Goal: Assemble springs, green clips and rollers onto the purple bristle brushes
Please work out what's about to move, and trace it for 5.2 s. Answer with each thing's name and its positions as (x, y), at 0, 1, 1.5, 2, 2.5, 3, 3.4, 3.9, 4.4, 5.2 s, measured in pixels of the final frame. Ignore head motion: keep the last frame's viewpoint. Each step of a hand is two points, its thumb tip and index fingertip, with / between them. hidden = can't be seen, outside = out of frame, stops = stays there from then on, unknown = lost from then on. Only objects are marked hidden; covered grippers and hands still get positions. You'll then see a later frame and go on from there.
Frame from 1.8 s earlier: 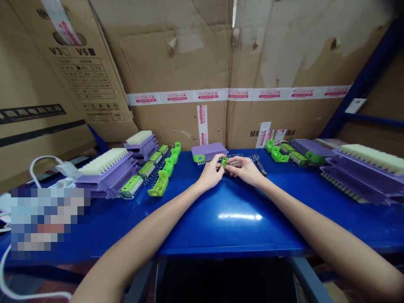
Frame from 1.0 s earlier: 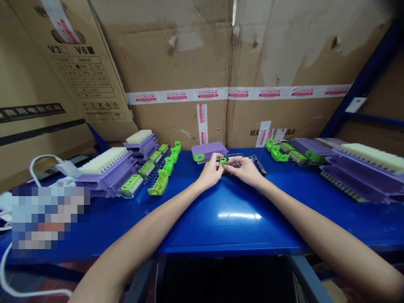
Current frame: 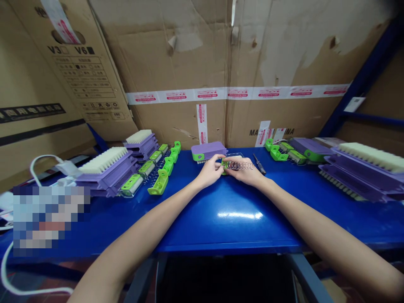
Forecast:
small green clip: (224, 165) (225, 167) (227, 170) (226, 167) (226, 167) (224, 162) (223, 161) (222, 163) (224, 165) (232, 157)
metal coil spring: (239, 166) (235, 163) (239, 169) (234, 157) (239, 161) (241, 157) (243, 156) (245, 156) (246, 154) (224, 141)
left hand: (224, 168)/(226, 159) (231, 168)/(227, 160) (233, 169)/(229, 161) (232, 179)/(229, 159) (231, 178)/(229, 160) (226, 173)/(227, 156) (224, 171)/(224, 155) (224, 171)/(222, 158) (227, 170)/(224, 158) (222, 163)/(220, 165)
right hand: (226, 168)/(222, 164) (224, 169)/(223, 164) (227, 168)/(225, 165) (227, 167)/(226, 166) (226, 169)/(224, 164) (225, 164)/(223, 164) (224, 164)/(223, 163) (222, 164)/(226, 165) (222, 162)/(227, 164) (226, 160)/(227, 153)

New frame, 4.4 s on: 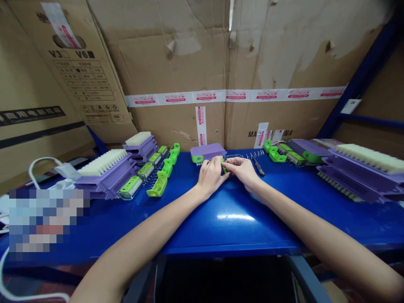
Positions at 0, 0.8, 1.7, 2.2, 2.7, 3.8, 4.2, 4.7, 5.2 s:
small green clip: (223, 167) (231, 159) (250, 151) (249, 151) (243, 151) (226, 157) (226, 156) (224, 154) (221, 154)
metal coil spring: (245, 156) (223, 143) (234, 145) (234, 152) (233, 153) (217, 150) (217, 149) (217, 149) hidden
left hand: (226, 171)/(223, 159) (221, 165)/(219, 167) (214, 163)/(203, 153) (213, 164)/(202, 149) (216, 166)/(207, 145) (214, 164)/(213, 150) (214, 164)/(212, 150) (214, 163)/(212, 150) (208, 162)/(209, 144)
right hand: (221, 163)/(226, 165) (225, 162)/(226, 154) (247, 149)/(248, 150) (248, 149)/(248, 152) (242, 151)/(241, 146) (226, 160)/(225, 151) (226, 158)/(228, 149) (223, 160)/(221, 161) (235, 157)/(232, 148)

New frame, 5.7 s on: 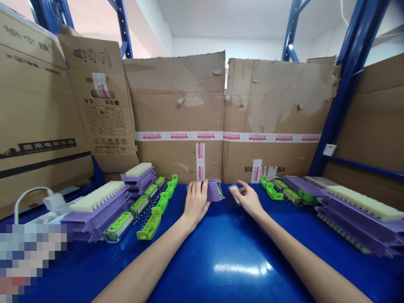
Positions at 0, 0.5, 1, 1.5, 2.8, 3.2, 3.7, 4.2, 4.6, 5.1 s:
cream roller: (235, 192) (241, 193) (244, 190) (229, 204) (231, 193) (230, 191) (229, 193) stops
left hand: (206, 198)/(208, 180) (207, 198)/(208, 180) (207, 199)/(209, 181) (205, 198)/(206, 180) (213, 202)/(216, 182) (213, 201)/(213, 180) (212, 200)/(214, 181) stops
right hand: (234, 189)/(234, 183) (235, 190)/(237, 190) (241, 188)/(241, 189) (227, 198)/(225, 192) (229, 196)/(230, 181) (229, 195)/(231, 178) (229, 191)/(227, 181) (233, 186)/(225, 195) stops

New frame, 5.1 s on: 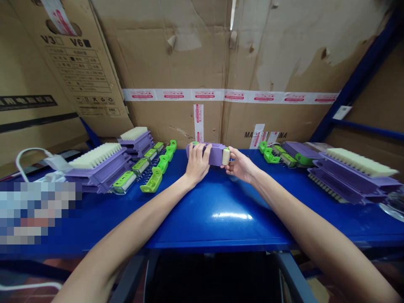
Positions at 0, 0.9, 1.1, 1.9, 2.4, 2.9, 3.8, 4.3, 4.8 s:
purple brush with green end: (208, 154) (205, 154) (203, 153) (204, 154) (206, 157) (206, 158) (209, 160) (214, 161) (214, 155)
cream roller: (226, 157) (224, 154) (219, 152) (220, 152) (223, 158) (223, 159) (228, 160) (230, 157) (232, 158)
clear plastic cover: hidden hidden (239, 162) (239, 162) (224, 167) (227, 162) (230, 161) hidden hidden
left hand: (207, 161)/(210, 145) (206, 160)/(210, 143) (203, 160)/(205, 141) (205, 161)/(207, 142) (206, 162)/(213, 147) (206, 163)/(214, 147) (215, 166)/(217, 150) (222, 172)/(222, 155) (217, 163)/(213, 153)
right hand: (229, 148)/(221, 156) (231, 144)/(226, 148) (247, 141)/(242, 144) (223, 162)/(229, 142) (226, 157)/(231, 145) (223, 163)/(229, 146) (223, 163)/(230, 144) (224, 159)/(229, 143) (223, 160)/(227, 145)

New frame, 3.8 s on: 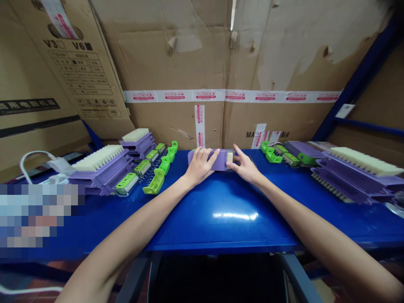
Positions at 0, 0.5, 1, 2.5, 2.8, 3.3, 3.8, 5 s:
purple brush with green end: (211, 160) (215, 161) (215, 155) (211, 159) (213, 159) (220, 162) (226, 162) (240, 144)
left hand: (217, 166)/(219, 150) (224, 172)/(224, 156) (219, 164)/(214, 153) (222, 168)/(214, 149) (219, 165)/(209, 151) (225, 166)/(219, 151) (209, 163)/(211, 159) (212, 166)/(208, 164)
right hand: (225, 163)/(232, 144) (226, 159)/(231, 143) (225, 160)/(229, 145) (230, 155)/(232, 152) (234, 155)/(240, 152) (232, 155)/(241, 144) (221, 163)/(227, 149) (239, 152)/(243, 137)

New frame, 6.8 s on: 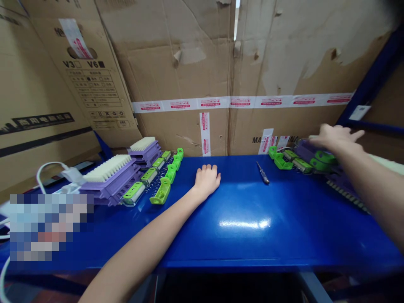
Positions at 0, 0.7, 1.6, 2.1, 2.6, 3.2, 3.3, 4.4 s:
purple bristle brush: (372, 175) (372, 175) (372, 175) hidden hidden (224, 163) (226, 164) (227, 160)
left hand: (218, 174)/(214, 171) (219, 173)/(215, 171) (219, 173)/(214, 172) (219, 174)/(214, 172) (218, 174)/(214, 171) (219, 175)/(226, 158) (221, 177)/(230, 159) (230, 182)/(230, 160)

